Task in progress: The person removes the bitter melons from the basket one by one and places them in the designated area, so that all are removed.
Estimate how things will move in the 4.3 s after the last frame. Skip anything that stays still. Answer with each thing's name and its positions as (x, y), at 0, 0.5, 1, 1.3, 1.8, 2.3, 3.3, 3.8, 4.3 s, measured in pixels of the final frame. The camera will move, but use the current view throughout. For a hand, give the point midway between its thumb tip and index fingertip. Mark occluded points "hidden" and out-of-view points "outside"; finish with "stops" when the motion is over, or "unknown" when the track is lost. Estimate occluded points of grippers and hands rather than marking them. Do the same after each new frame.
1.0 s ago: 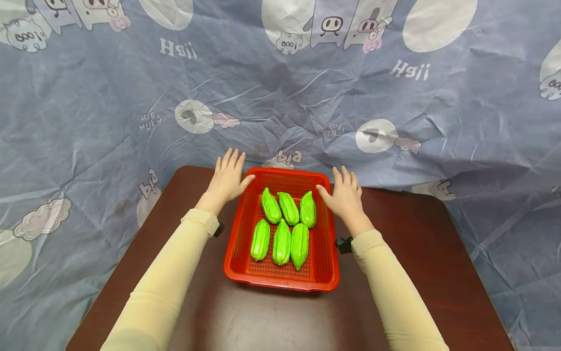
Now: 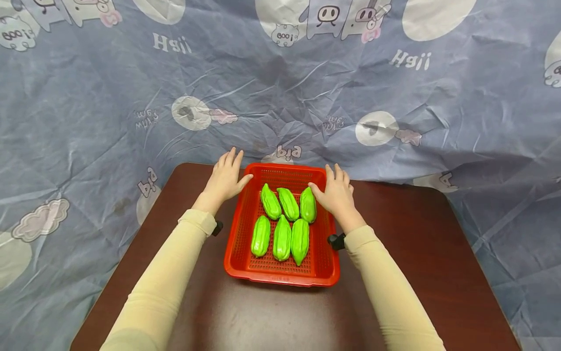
green bitter melon: (308, 206) (308, 206) (308, 206) (308, 206) (308, 206) (309, 204) (308, 203) (309, 202) (312, 190)
left hand: (253, 163) (250, 172) (251, 179) (253, 184) (254, 190) stops
right hand: (325, 174) (320, 178) (315, 182) (311, 185) (312, 193) (312, 202) (311, 207) (313, 202) (317, 193)

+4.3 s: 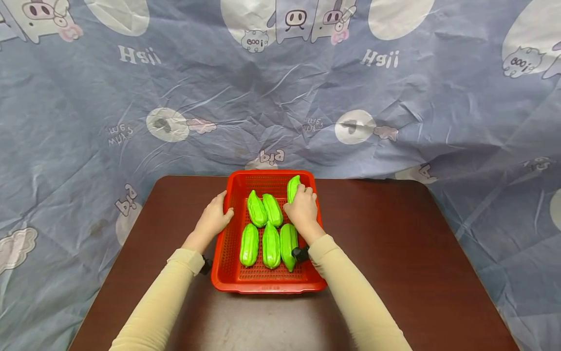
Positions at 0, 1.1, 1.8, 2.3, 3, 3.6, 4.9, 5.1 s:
green bitter melon: (295, 193) (331, 182) (334, 199) (331, 209) stops
right hand: (299, 195) (341, 180) (344, 197) (341, 209) (340, 212) (342, 208) (304, 186) (296, 188)

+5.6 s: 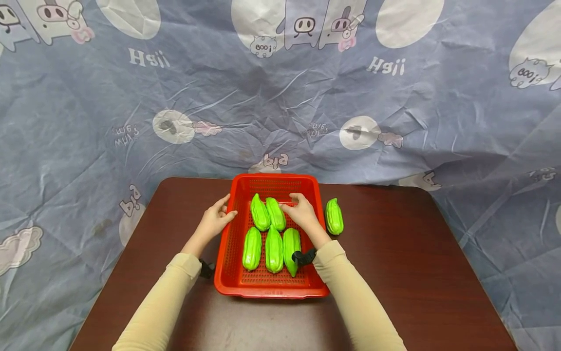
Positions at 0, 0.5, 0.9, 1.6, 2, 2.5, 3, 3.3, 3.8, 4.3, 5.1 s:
green bitter melon: (275, 214) (275, 214) (275, 213) (276, 215) (276, 214) (277, 209) (281, 200) (286, 194) (302, 185) (324, 184) (349, 192)
right hand: (291, 199) (285, 208) (283, 211) (283, 215) (284, 214) (285, 209) (289, 200) (295, 194) (312, 186) (334, 186) (359, 194)

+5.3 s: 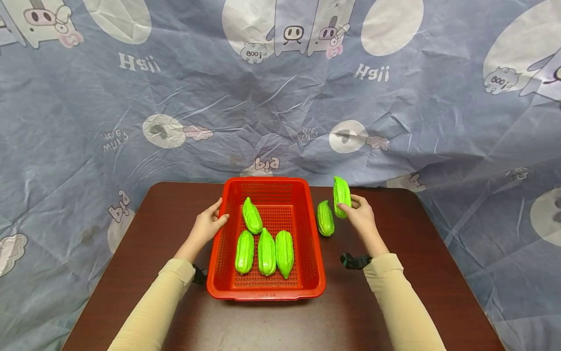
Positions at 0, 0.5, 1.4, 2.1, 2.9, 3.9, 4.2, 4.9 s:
green bitter melon: (342, 197) (345, 209) (341, 222) stops
right hand: (352, 199) (355, 211) (352, 223) (351, 225) (353, 213) (311, 188) (293, 191) (265, 202)

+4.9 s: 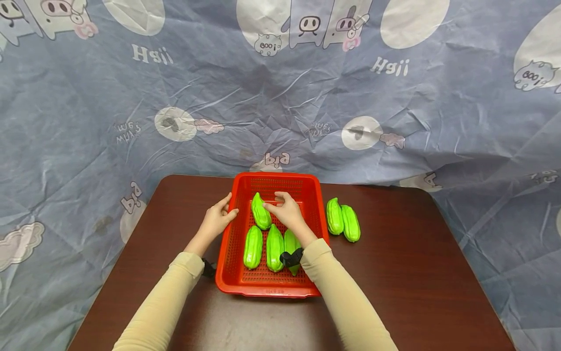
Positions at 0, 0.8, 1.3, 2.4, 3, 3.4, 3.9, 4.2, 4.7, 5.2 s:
green bitter melon: (260, 212) (260, 211) (260, 211) (264, 208) (268, 198) (275, 192) (290, 187) (299, 187) (316, 187) (334, 189)
right hand: (275, 198) (267, 207) (266, 211) (272, 209) (277, 200) (285, 194) (300, 189) (309, 189) (325, 189) (344, 191)

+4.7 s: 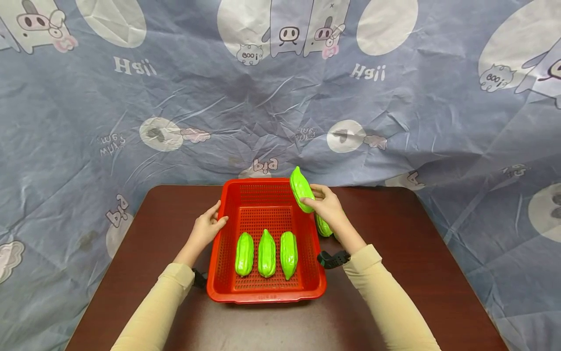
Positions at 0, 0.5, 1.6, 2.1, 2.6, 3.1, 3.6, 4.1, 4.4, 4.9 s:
green bitter melon: (302, 190) (320, 191) (351, 207) (356, 216) (357, 224) (356, 226) stops
right hand: (312, 192) (330, 193) (362, 208) (368, 219) (368, 226) (367, 229) (367, 230) (368, 230) (370, 227) (367, 210)

